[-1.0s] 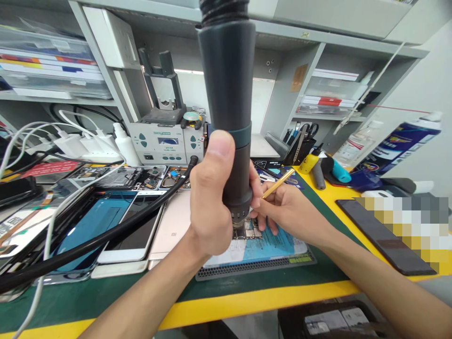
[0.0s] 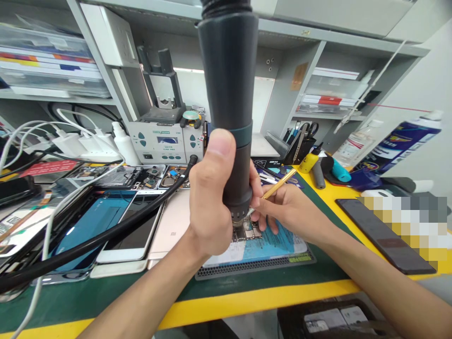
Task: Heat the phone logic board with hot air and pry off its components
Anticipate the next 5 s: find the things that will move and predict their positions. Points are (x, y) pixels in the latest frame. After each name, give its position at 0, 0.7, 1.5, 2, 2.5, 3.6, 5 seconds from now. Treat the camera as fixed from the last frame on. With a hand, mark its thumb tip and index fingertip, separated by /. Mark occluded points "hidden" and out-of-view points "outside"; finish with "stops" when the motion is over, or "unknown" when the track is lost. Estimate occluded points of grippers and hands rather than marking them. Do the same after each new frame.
left hand: (222, 110)/(278, 180) (225, 110)/(275, 178) (227, 116)/(264, 189) (218, 113)/(271, 172) (215, 112)/(269, 173) (216, 115)/(267, 178) (222, 118)/(261, 178)
right hand: (247, 203)/(253, 213) (246, 200)/(256, 210) (245, 203)/(253, 215) (245, 204)/(252, 217) (244, 206)/(250, 219) (243, 208)/(248, 220) (245, 209)/(253, 219)

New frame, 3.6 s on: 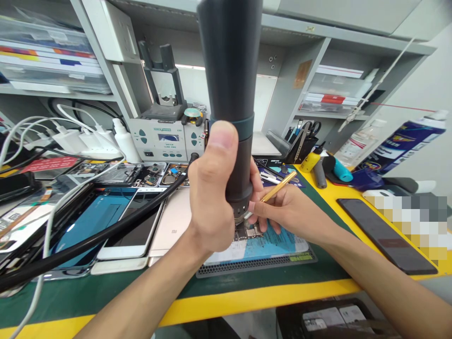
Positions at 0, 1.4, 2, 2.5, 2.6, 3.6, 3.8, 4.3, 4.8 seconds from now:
black hot air gun handpiece: (234, 116) (235, 116) (236, 116) (236, 117) (236, 117) (239, 117) (239, 117) (242, 119) (244, 120)
left hand: (222, 109)/(272, 175) (227, 113)/(266, 175) (230, 113)/(259, 183) (224, 115)/(276, 172) (220, 114)/(279, 173) (232, 116)/(278, 173) (230, 115)/(278, 174) (239, 113)/(281, 175) (219, 121)/(276, 173)
right hand: (245, 206)/(249, 218) (247, 208)/(254, 218) (252, 209)/(258, 215) stops

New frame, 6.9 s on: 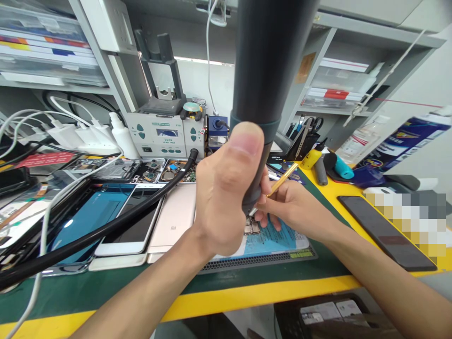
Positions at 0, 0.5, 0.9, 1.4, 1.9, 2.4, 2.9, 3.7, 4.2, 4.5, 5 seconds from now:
black hot air gun handpiece: (256, 115) (258, 117) (260, 117) (260, 118) (255, 121) (254, 120) (245, 99) (228, 131) (250, 154) (253, 148) (263, 151)
left hand: (253, 112)/(289, 173) (265, 109)/(269, 185) (258, 119)/(266, 189) (261, 113)/(266, 190) (265, 103)/(299, 171) (255, 106)/(284, 174) unknown
right hand: (249, 205)/(258, 212) (248, 207)/(258, 213) (249, 207)/(257, 212) (249, 207)/(258, 214) (250, 205)/(257, 210) (251, 200)/(256, 208) (254, 190)/(261, 202) (250, 190)/(256, 203) (249, 187)/(253, 205) (251, 189)/(253, 203) (254, 196)/(260, 206)

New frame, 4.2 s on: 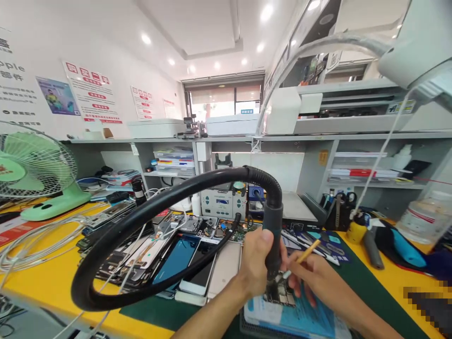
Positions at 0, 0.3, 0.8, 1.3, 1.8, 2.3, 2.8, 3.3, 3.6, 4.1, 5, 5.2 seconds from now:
right hand: (279, 256)/(285, 272) (280, 258)/(284, 270) (283, 264)/(289, 274) (282, 266)/(289, 276) (279, 272)/(283, 283) stops

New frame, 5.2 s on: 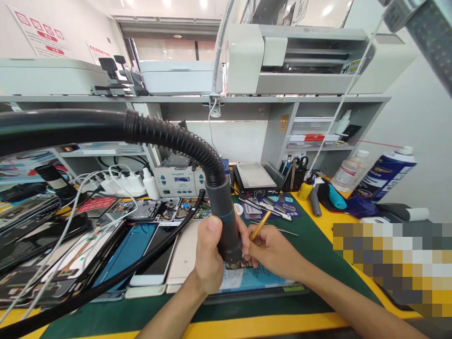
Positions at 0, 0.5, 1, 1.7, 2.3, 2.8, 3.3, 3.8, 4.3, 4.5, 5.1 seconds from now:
left hand: (220, 212)/(246, 234) (222, 213)/(246, 234) (221, 215)/(250, 236) (220, 216)/(250, 236) (222, 218)/(249, 237) (222, 218)/(249, 237) (224, 218)/(251, 238) (224, 220)/(251, 239) stops

